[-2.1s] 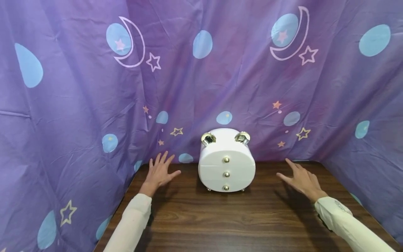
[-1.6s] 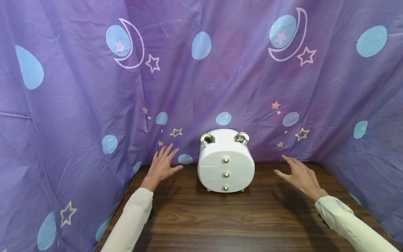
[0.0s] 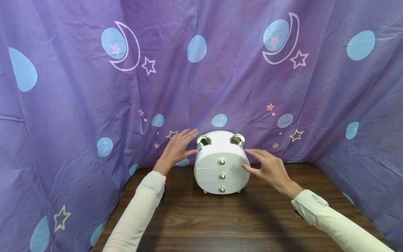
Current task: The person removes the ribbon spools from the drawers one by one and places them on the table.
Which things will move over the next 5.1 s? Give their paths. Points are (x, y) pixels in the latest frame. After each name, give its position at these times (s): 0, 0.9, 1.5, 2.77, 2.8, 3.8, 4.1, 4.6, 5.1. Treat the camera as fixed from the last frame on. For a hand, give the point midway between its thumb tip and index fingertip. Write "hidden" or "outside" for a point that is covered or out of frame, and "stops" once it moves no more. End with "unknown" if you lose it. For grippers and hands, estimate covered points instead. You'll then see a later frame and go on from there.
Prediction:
white arched drawer with gold knob: (222, 161) (222, 161) (223, 161) (223, 171) (223, 171) (225, 185) stops
right hand: (249, 158) (230, 162) (227, 164) (228, 174) (228, 174) (232, 189) (232, 190) (231, 190) (232, 175)

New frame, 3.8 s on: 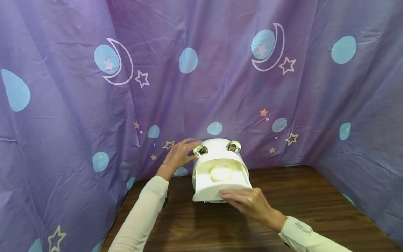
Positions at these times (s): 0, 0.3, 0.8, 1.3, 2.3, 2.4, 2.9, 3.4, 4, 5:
cream ribbon spool: (221, 174) (221, 174) (221, 174) (221, 174) (221, 174) (221, 174) (222, 173) (223, 170) (236, 165) (265, 173)
right hand: (229, 195) (229, 196) (228, 197) (228, 181) (224, 171) (224, 173) (226, 174) (226, 169) (239, 164) (268, 172)

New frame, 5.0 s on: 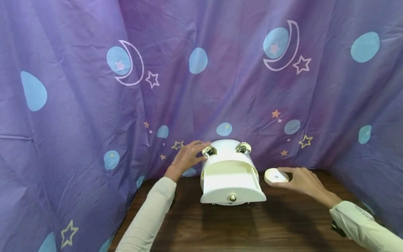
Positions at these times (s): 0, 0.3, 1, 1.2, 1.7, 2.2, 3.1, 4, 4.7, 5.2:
white arched drawer with gold knob: (233, 195) (233, 195) (233, 195) (233, 195) (233, 195) (233, 195) (233, 195) (233, 195) (232, 194) (231, 186)
cream ribbon spool: (276, 177) (282, 184) (289, 195) stops
right hand: (279, 175) (283, 182) (290, 191) (291, 192) (291, 189) (288, 175) (260, 170) (239, 196) (237, 196) (236, 187)

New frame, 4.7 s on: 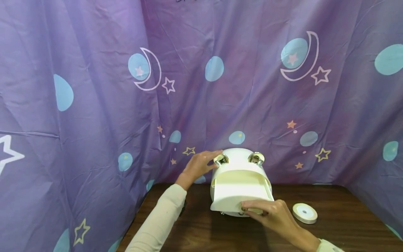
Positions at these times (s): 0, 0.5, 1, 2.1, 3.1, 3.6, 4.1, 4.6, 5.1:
white arched drawer with gold knob: (244, 204) (243, 196) (241, 186) (240, 182) stops
white rectangular drawer with gold knob: hidden (241, 199) (241, 199) (241, 199) (241, 199) (241, 196) (241, 197) (244, 205) (244, 215)
right hand: (249, 207) (249, 197) (246, 188) (247, 182) (248, 194) (245, 197) (246, 198) (248, 207) (248, 217)

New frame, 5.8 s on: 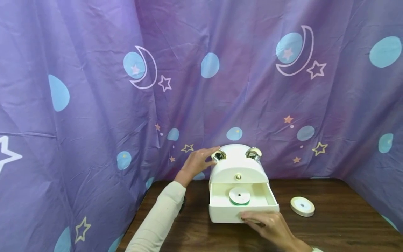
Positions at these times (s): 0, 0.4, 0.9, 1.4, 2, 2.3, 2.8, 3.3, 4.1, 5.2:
green ribbon spool: (239, 196) (239, 196) (239, 196) (239, 196) (239, 196) (234, 197) (236, 197) (234, 196) (250, 192) (308, 204)
right hand: (248, 217) (248, 221) (248, 221) (248, 205) (243, 191) (242, 196) (244, 199) (241, 196) (256, 191) (311, 199)

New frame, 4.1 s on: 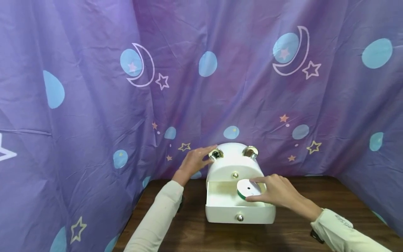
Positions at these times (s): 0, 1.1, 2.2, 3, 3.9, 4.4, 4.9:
green ribbon spool: (249, 189) (303, 201) (314, 218) stops
right hand: (253, 188) (305, 196) (314, 213) (315, 211) (307, 196) (296, 192) (283, 194)

